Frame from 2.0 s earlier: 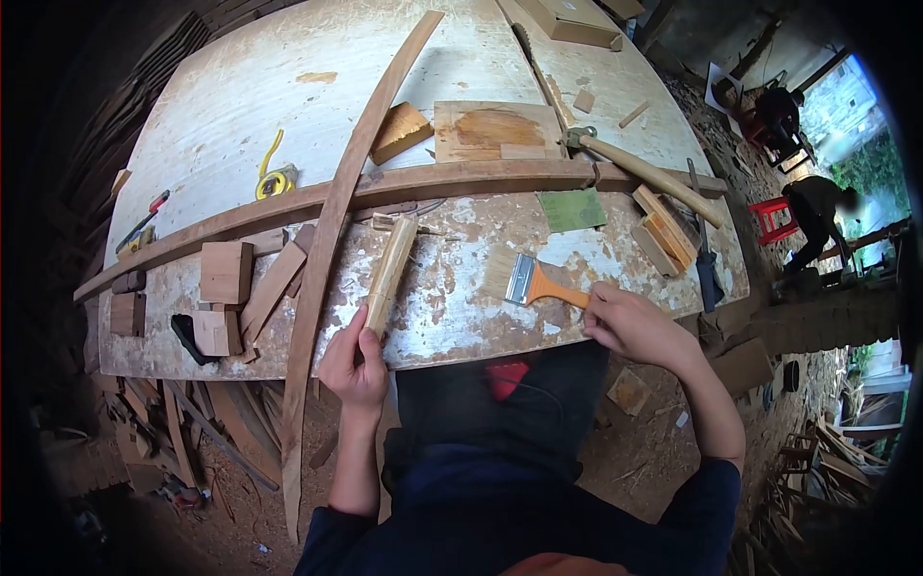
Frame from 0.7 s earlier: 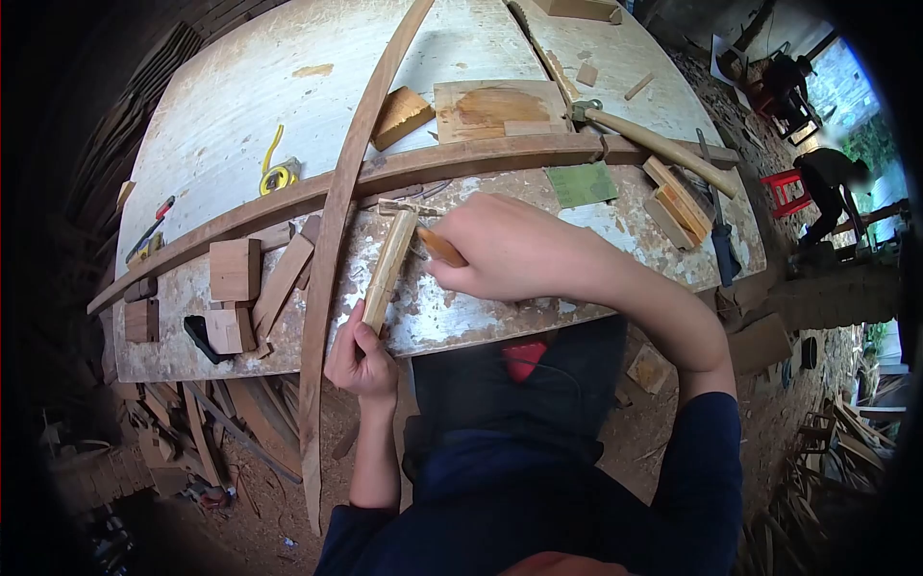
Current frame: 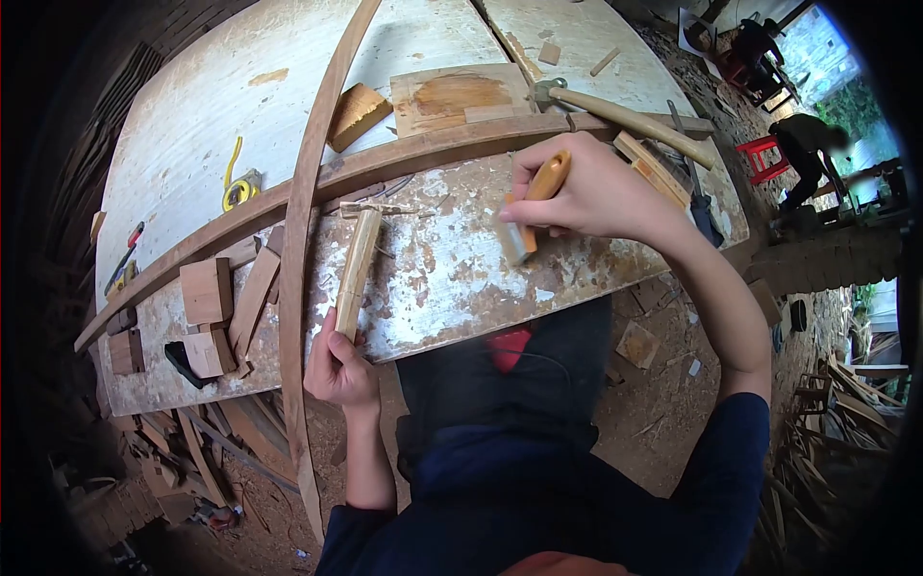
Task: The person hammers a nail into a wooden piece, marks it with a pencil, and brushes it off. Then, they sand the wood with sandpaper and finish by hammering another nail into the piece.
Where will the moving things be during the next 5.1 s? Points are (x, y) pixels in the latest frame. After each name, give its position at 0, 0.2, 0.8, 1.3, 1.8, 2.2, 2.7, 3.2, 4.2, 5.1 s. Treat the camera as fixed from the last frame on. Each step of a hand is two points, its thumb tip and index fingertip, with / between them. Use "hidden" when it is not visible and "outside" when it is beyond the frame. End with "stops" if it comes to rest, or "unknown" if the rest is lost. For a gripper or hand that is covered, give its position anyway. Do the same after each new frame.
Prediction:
orange-handled paintbrush: (529, 216) (559, 218) (599, 223) (644, 220) (639, 240) (560, 246) (621, 276) (673, 249) (608, 265) (416, 314)
short pale wooden stick: (358, 274) (356, 274) (357, 273) (357, 274) (356, 274) (357, 273) (358, 274) (357, 272) (357, 271) (334, 279)
left hand: (328, 330)/(326, 306) (328, 331)/(325, 306) (328, 331)/(327, 306) (328, 331)/(327, 305) (328, 331)/(327, 305) (328, 331)/(328, 305) (326, 332)/(327, 305) (325, 331)/(326, 304) (331, 329)/(329, 304) (307, 331)/(307, 307)
right hand: (507, 221)/(542, 216) (525, 222)/(559, 206) (585, 219)/(610, 213) (638, 217)/(660, 217) (621, 234)/(637, 237) (550, 261)/(562, 260) (612, 287)/(621, 289) (661, 250)/(670, 254) (589, 270)/(607, 266) (433, 328)/(436, 314)

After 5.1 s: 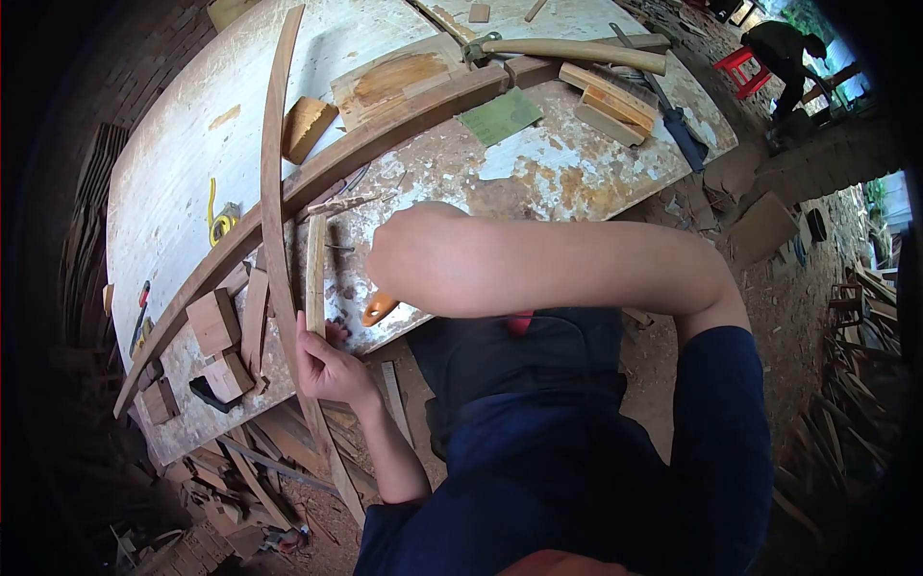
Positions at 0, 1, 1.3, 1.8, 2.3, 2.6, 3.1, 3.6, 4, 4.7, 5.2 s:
orange-handled paintbrush: (389, 291) (636, 173) (659, 166) (721, 155) (696, 118) (701, 129) (724, 148) (732, 93) (747, 106) (522, 210) (513, 220)
short pale wooden stick: (316, 279) (316, 277) (318, 277) (319, 271) (321, 269) (320, 267) (322, 266) (319, 270) (323, 266) (469, 185) (464, 188)
left hand: (300, 332)/(299, 311) (301, 332)/(300, 309) (302, 330)/(300, 308) (307, 328)/(308, 306) (308, 323)/(304, 304) (308, 323)/(303, 303) (309, 322)/(306, 303) (308, 325)/(305, 306) (312, 320)/(306, 300) (453, 240)/(425, 211) (445, 246)/(422, 218)
right hand: (407, 301)/(410, 286) (623, 182)/(635, 182) (643, 165)/(656, 182) (707, 145)/(718, 160) (689, 114)/(695, 111) (694, 112)/(693, 128) (718, 143)/(721, 156) (724, 96)/(728, 109) (731, 89)/(734, 103) (511, 212)/(491, 165) (495, 222)/(461, 188)

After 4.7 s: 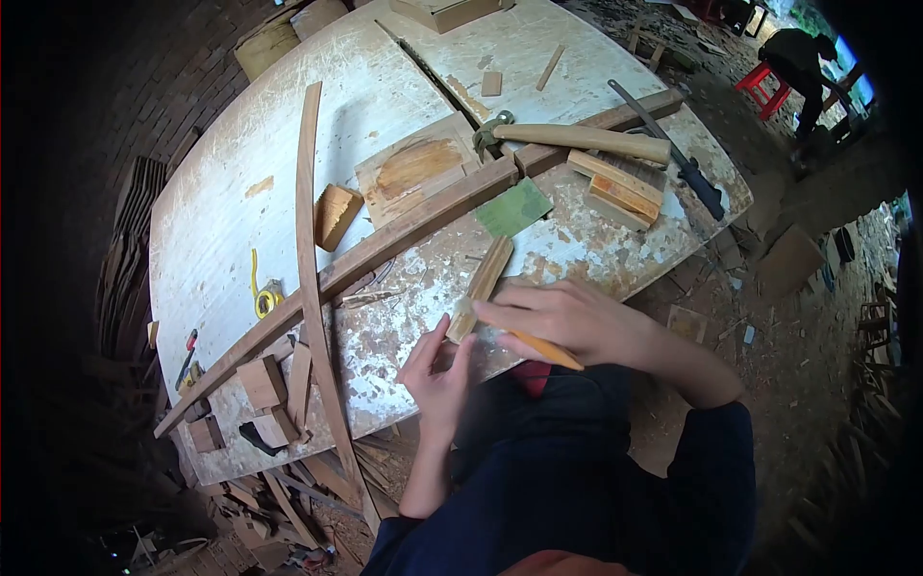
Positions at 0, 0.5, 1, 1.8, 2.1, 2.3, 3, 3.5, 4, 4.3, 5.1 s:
orange-handled paintbrush: (516, 333) (508, 342) (484, 305) (456, 318) (466, 341) (488, 287) (518, 333) (515, 346) (511, 351) (502, 351) (459, 319)
short pale wooden stick: (480, 288) (477, 288) (450, 289) (443, 294) (457, 287) (469, 297) (500, 298) (501, 299) (495, 296) (486, 289) (446, 276)
left hand: (467, 338)/(442, 313) (461, 341)/(441, 317) (431, 331)/(443, 331) (453, 348)/(447, 347) (464, 350)/(444, 337) (467, 348)/(449, 335) (484, 350)/(470, 340) (481, 351)/(466, 342) (477, 347)/(462, 329) (465, 335)/(448, 316) (435, 322)/(440, 325)
right hand: (507, 335)/(491, 293) (493, 344)/(464, 315) (470, 309)/(442, 284) (460, 309)/(450, 303) (472, 333)/(455, 323) (498, 299)/(477, 290) (531, 343)/(494, 323) (516, 346)/(484, 330) (506, 348)/(475, 331) (494, 351)/(463, 320) (458, 315)/(417, 296)

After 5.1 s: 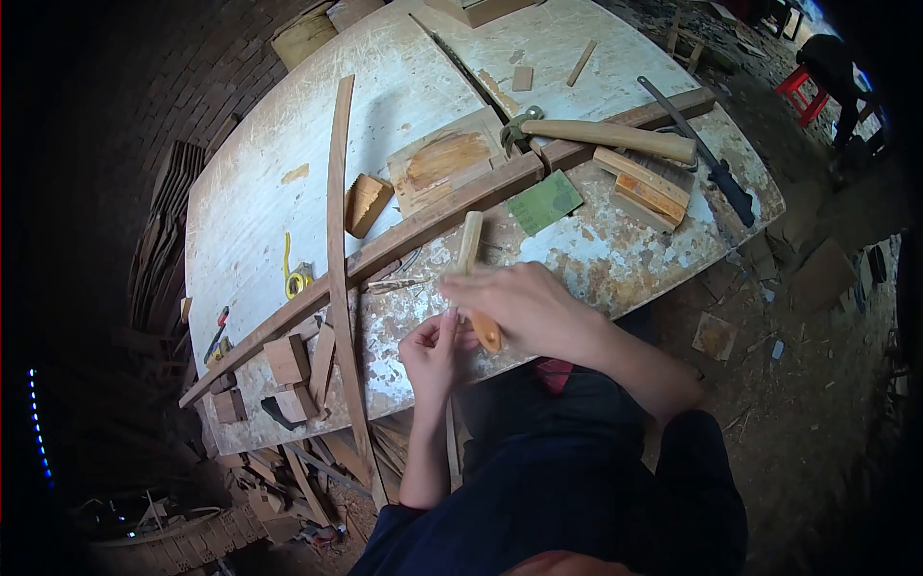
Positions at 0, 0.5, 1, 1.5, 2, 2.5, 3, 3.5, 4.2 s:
orange-handled paintbrush: (473, 310) (462, 317) (470, 320) (474, 301) (473, 274) (480, 285) (467, 271) (470, 282) (463, 338)
short pale wooden stick: (467, 268) (459, 278) (459, 282) (460, 289) (460, 297) (457, 300) (451, 304) stops
left hand: (454, 312)/(459, 315) (447, 321)/(461, 338) (437, 318)/(467, 344) (438, 325)/(466, 351) (434, 330)/(469, 359) (433, 339)/(443, 362) stops
right hand: (473, 306)/(433, 285) (479, 323)/(439, 308) (485, 322)/(445, 310) (482, 310)/(450, 305) (462, 280)/(442, 268) (490, 300)/(447, 279) (476, 280)/(443, 266) (482, 299)/(450, 280) (477, 327)/(433, 311)

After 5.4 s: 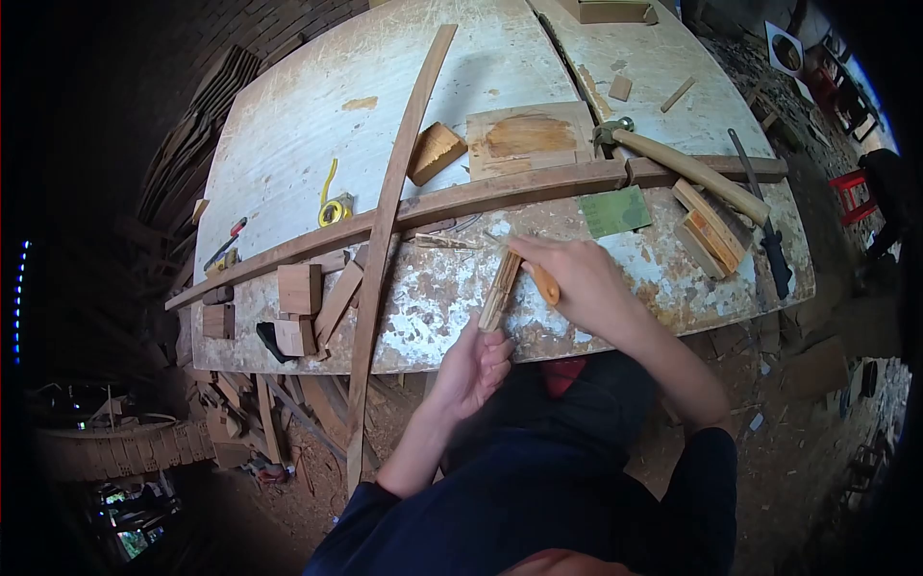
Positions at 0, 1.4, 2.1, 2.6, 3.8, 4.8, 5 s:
orange-handled paintbrush: (532, 265) (489, 231) stops
short pale wooden stick: (500, 288) (542, 288) (542, 288) (550, 276) (563, 270) stops
claw hammer with wooden handle: (685, 166) (671, 153) (842, 244) (711, 299) (654, 293) stops
left hand: (470, 307)/(488, 343) (515, 317)/(502, 349) (524, 331)/(507, 308) (526, 303)/(516, 287) (496, 256)/(489, 250) (513, 287)/(528, 283) (508, 281)/(519, 271)
right hand: (538, 275)/(513, 247) (719, 183)/(733, 157) (750, 307)/(736, 281) (690, 303)/(680, 271) (638, 299)/(637, 276) stops

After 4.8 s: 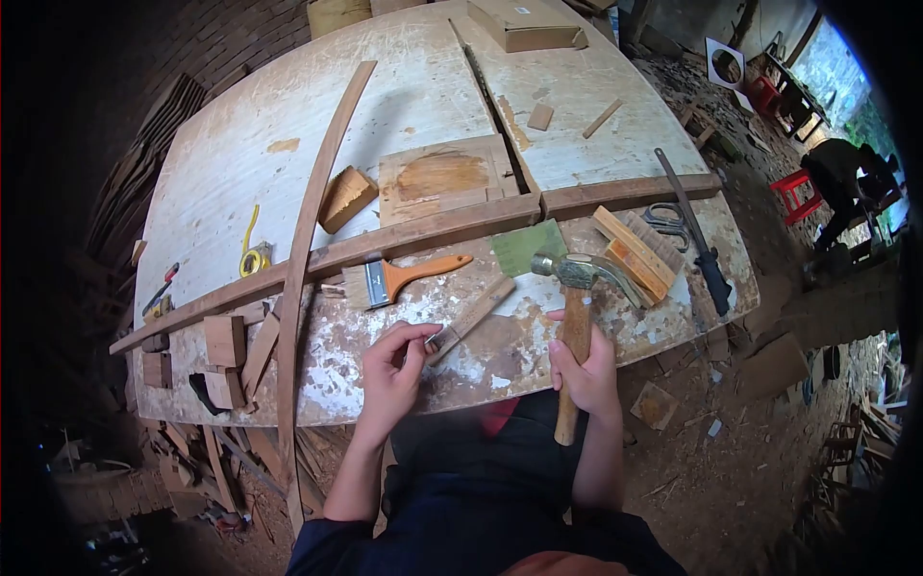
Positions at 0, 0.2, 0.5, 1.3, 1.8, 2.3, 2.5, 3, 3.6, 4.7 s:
short pale wooden stick: (470, 320) (470, 320) (470, 320) (470, 320) (470, 314) (457, 329) (451, 327) (456, 321) (454, 325) (438, 329)
small metal nail: (431, 337) (421, 329) (427, 327) (446, 319) (467, 317) hidden hidden hidden hidden (505, 314)
left hand: (421, 338)/(436, 333) (413, 332)/(424, 321) (416, 338)/(437, 340) (434, 332)/(437, 312) (461, 323)/(458, 314) (455, 344)/(454, 337) (450, 348)/(449, 340) (464, 334)/(462, 329) (465, 340)/(460, 331) (495, 325)/(498, 314)

